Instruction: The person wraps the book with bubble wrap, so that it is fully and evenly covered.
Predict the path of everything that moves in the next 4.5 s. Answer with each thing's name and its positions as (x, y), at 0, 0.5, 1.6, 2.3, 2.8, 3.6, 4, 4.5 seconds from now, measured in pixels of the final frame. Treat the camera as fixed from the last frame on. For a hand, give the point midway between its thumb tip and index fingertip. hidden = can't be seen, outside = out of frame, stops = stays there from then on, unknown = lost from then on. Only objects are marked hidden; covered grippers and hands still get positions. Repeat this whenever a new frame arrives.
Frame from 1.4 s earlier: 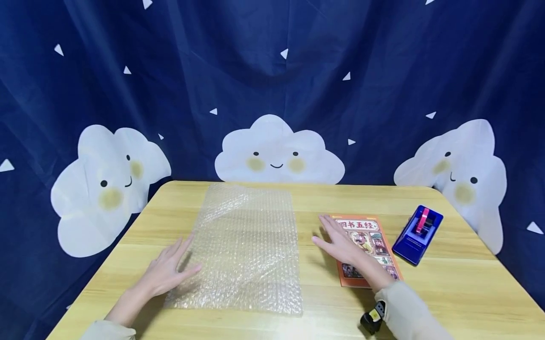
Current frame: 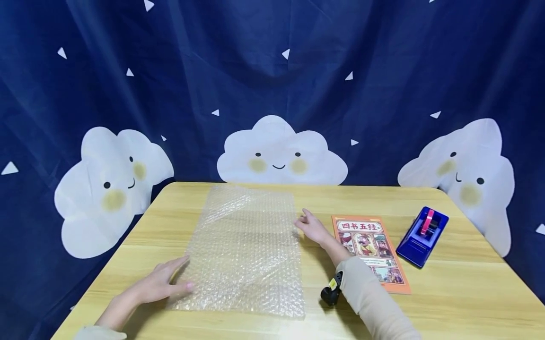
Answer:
clear bubble wrap sheet: (244, 245) (245, 245) (246, 252) (250, 253) (252, 254) stops
right hand: (298, 215) (296, 217) (292, 225) (299, 228) (306, 234) (307, 240) (308, 244) (309, 249)

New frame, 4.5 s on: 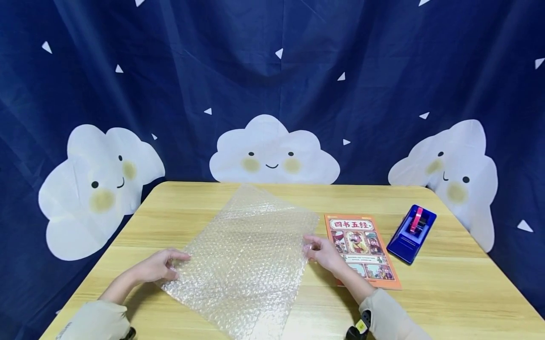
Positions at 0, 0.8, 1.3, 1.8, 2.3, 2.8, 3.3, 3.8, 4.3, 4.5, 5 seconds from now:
left hand: (182, 271) (182, 269) (184, 268) (186, 262) (209, 250) (241, 242) (276, 243) (308, 245) (323, 248) (328, 249) (338, 254)
right hand: (303, 247) (304, 251) (305, 252) (307, 252) (315, 252) (326, 252) (333, 251) (337, 251) (351, 248) (357, 247) (378, 252)

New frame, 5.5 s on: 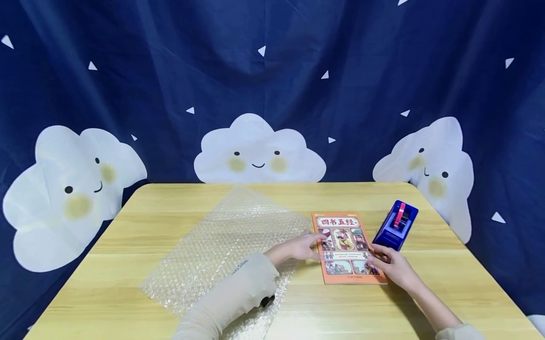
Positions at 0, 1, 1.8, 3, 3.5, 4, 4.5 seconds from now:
orange illustrated book: (346, 246) (347, 245) (348, 245) (344, 241) (333, 240) (316, 240) (297, 235)
left hand: (325, 251) (331, 240) (326, 240) (321, 232) (309, 231) (291, 234) (271, 230)
right hand: (370, 254) (368, 255) (367, 257) (366, 243) (355, 238) (338, 239) (318, 234)

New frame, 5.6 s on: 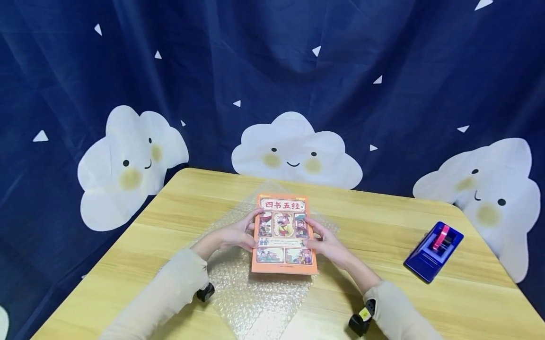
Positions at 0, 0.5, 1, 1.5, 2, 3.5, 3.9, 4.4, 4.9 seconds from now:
orange illustrated book: (284, 232) (271, 238) (264, 241) stops
left hand: (259, 227) (247, 233) (240, 238) (243, 241) (246, 240) (238, 254) (235, 261) (241, 248) (242, 248)
right hand: (302, 230) (289, 236) (281, 238) (282, 241) (282, 241) (285, 246) (285, 257) (279, 305) (277, 312)

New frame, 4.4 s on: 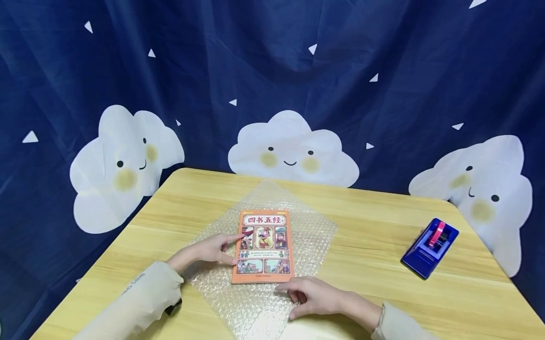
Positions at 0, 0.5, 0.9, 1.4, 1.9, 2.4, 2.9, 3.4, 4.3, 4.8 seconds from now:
right hand: (279, 305) (277, 312) (278, 292) (284, 270) (277, 267) (271, 265) (272, 254) (284, 211) (297, 198) (289, 205)

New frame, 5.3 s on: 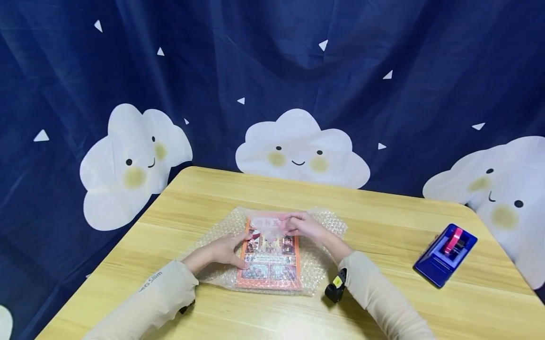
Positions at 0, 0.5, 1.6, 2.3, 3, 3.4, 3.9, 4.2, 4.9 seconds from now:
left hand: (248, 252) (248, 251) (256, 261) stops
right hand: (281, 224) (270, 244) (276, 242) (283, 268) (350, 234) (320, 231) (297, 224) (284, 230) (280, 234)

